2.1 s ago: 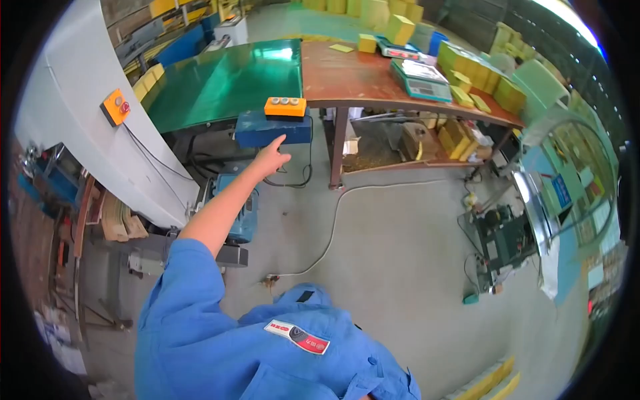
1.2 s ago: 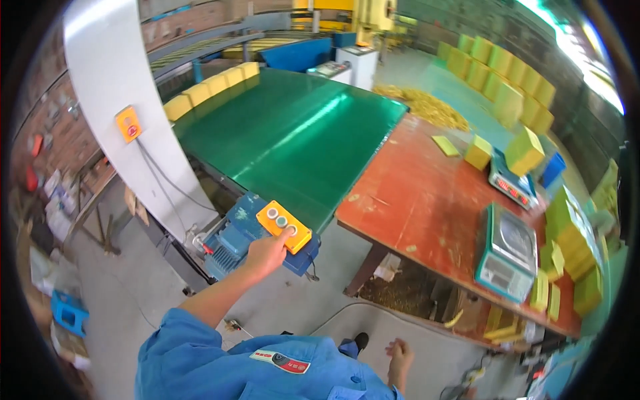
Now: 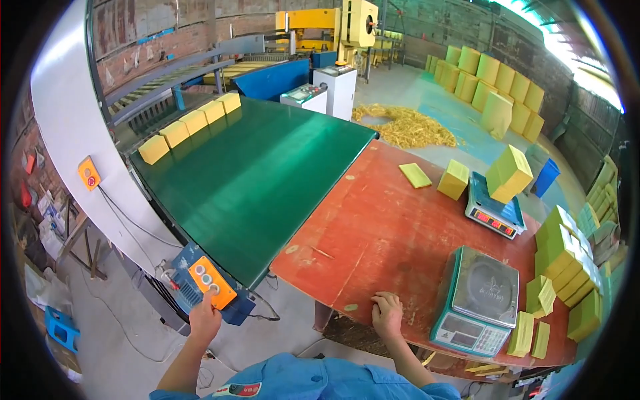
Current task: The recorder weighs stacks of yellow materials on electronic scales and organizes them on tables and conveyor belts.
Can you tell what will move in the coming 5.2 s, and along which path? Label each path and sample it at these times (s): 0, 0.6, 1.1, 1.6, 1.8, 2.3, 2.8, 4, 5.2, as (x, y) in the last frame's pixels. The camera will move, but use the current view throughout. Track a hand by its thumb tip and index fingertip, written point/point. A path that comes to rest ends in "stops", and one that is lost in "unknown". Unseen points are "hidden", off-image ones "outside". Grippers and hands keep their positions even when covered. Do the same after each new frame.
left hand: (213, 310)/(213, 293) (214, 312)/(213, 294) (219, 311)/(218, 293) (217, 312)/(217, 295) (217, 311)/(216, 294) (217, 311)/(216, 293) (217, 312)/(216, 292) (214, 311)/(214, 289) (198, 320)/(189, 301)

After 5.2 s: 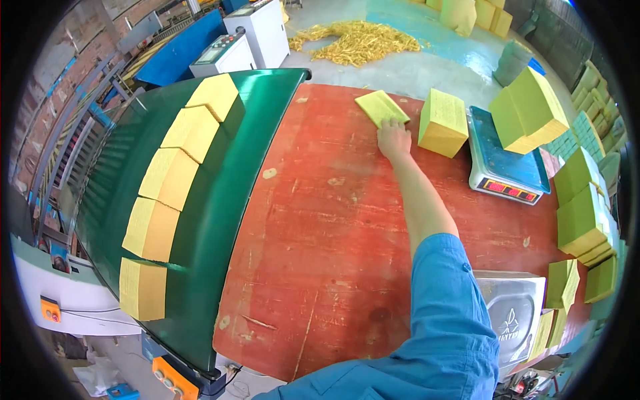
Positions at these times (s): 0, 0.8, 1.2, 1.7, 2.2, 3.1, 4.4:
thick yellow paper block: (143, 289) (143, 289) (143, 289) (143, 289) (249, 339) (533, 350) (516, 326)
thick yellow paper block: (151, 229) (151, 229) (151, 229) (151, 229) (151, 229) (151, 229) (227, 254)
left hand: outside/(175, 392) (202, 399)/(186, 387) (193, 399)/(183, 386) (154, 338)/(137, 320) (236, 364)/(236, 342) (519, 367)/(525, 344) (205, 271)/(207, 255)
right hand: (380, 132)/(386, 125) (336, 155)/(335, 137) (313, 265)/(316, 244) (332, 368)/(330, 359) (293, 378)/(285, 363) (543, 385)/(558, 347) outside

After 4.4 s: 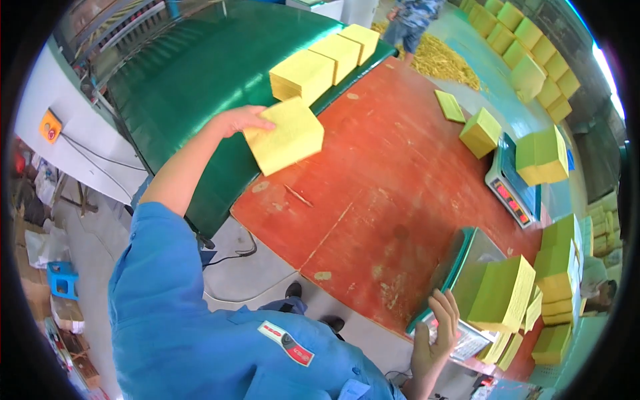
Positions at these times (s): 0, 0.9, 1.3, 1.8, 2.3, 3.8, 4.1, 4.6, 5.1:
thick yellow paper block: (285, 135) (358, 304) (424, 351) (535, 287) (531, 286) (539, 277) stops
left hand: (275, 128)/(277, 122) (321, 303)/(336, 290) (390, 376)/(399, 348) (556, 286)/(537, 265) (552, 281)/(531, 263) (325, 274)/(331, 266) (355, 325)/(361, 316) (378, 333)/(382, 326) (479, 364)/(475, 365)
right hand: (428, 326)/(437, 301) (367, 319)/(392, 298) (458, 359)/(467, 332) (548, 282)/(533, 279) (542, 282)/(527, 279) (482, 363)/(477, 352) (479, 369)/(476, 360) (474, 371)/(472, 364) (452, 375)/(450, 367)

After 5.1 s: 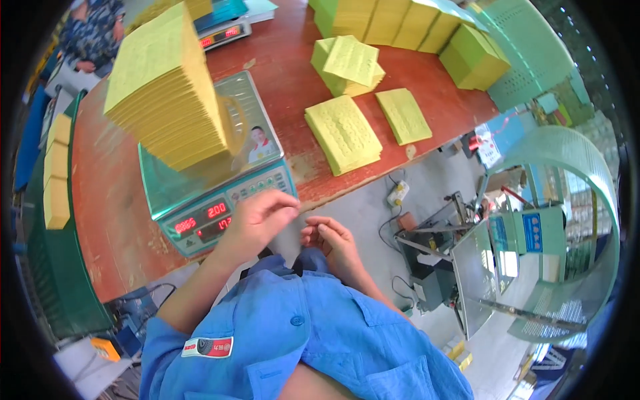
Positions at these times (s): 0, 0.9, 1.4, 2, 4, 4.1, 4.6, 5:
short stack of embossed yellow sheets: (343, 134) (351, 155) (345, 149) (343, 143) (348, 150) stops
left hand: (285, 205)/(294, 206) (334, 164)/(322, 128) (317, 162)/(305, 147) (310, 150)/(304, 140) (332, 74)/(333, 84) (332, 75)/(331, 85) (355, 81)/(356, 66) (345, 78)/(341, 74)
right hand: (321, 226)/(309, 221) (385, 172)/(376, 170) (365, 170)/(367, 161) (366, 162)/(367, 154) (349, 46)/(345, 37) (345, 47)/(343, 37) (373, 52)/(369, 48) (402, 83)/(395, 78)

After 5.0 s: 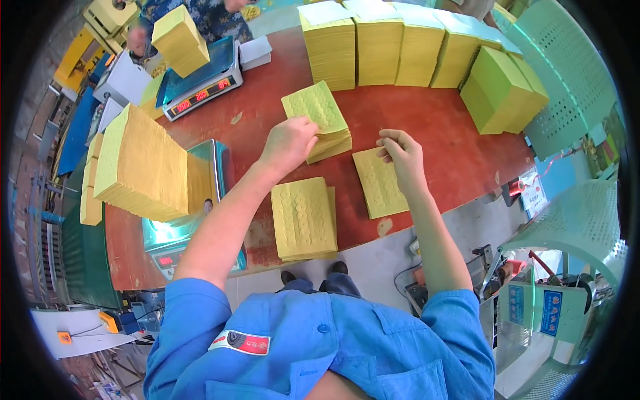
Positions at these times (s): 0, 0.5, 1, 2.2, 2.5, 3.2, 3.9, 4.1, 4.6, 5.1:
thin bundle of embossed yellow sheets: (314, 109) (331, 130) (300, 174) (144, 267) (143, 268) (91, 264) (112, 136) (118, 136) (120, 141) (121, 140)
left hand: (314, 140)/(310, 135) (310, 154)/(310, 146) (277, 214)/(281, 190) (138, 274)/(137, 269) (138, 274)/(138, 270) (92, 273)/(89, 259) (101, 139)/(109, 145) (108, 138)/(112, 146) (107, 145)/(111, 156) (102, 223)/(109, 225)
right hand: (386, 140)/(381, 134) (377, 140)/(359, 142) (337, 188)/(330, 166) (158, 267)/(152, 259) (154, 269)/(148, 260) (103, 274)/(100, 268) (124, 130)/(133, 135) (128, 130)/(136, 135) (131, 139)/(142, 123) (235, 194)/(235, 180)

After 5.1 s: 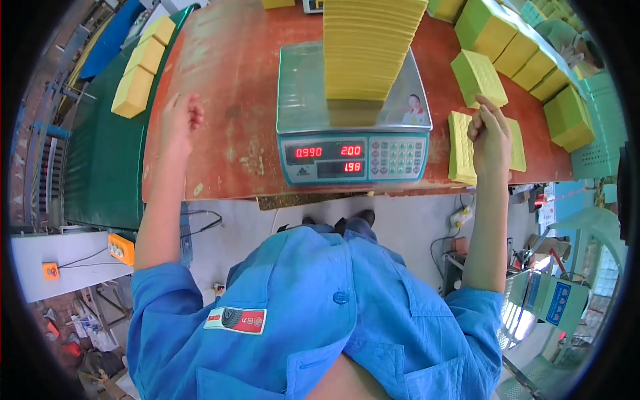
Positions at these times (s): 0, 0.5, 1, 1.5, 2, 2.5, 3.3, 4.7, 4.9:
thick yellow paper block: (360, 72) (360, 72) (360, 72) (360, 72) (360, 72) (360, 72) (360, 72) (362, 112) (404, 123)
thick yellow paper block: (370, 22) (370, 22) (370, 22) (370, 22) (370, 22) (370, 22) (370, 22) (335, 55) (380, 57)
thin bundle of embossed yellow sheets: outside outside outside outside (404, 45) (464, 177) (464, 75) stops
left hand: (190, 88)/(197, 95) (194, 88)/(202, 95) (237, 25)/(246, 34) (357, 0)/outside (406, 87)/(413, 85) (472, 155)/(486, 143) (476, 80)/(467, 78) (323, 16)/(330, 32) (363, 16)/(370, 33)
right hand: (482, 106)/(476, 94) (454, 95)/(445, 82) (443, 91)/(437, 82) (442, 85)/(435, 76) (471, 108)/(446, 92) (485, 168)/(480, 145) (509, 175)/(505, 167) (372, 150)/(355, 152) (412, 155)/(393, 147)

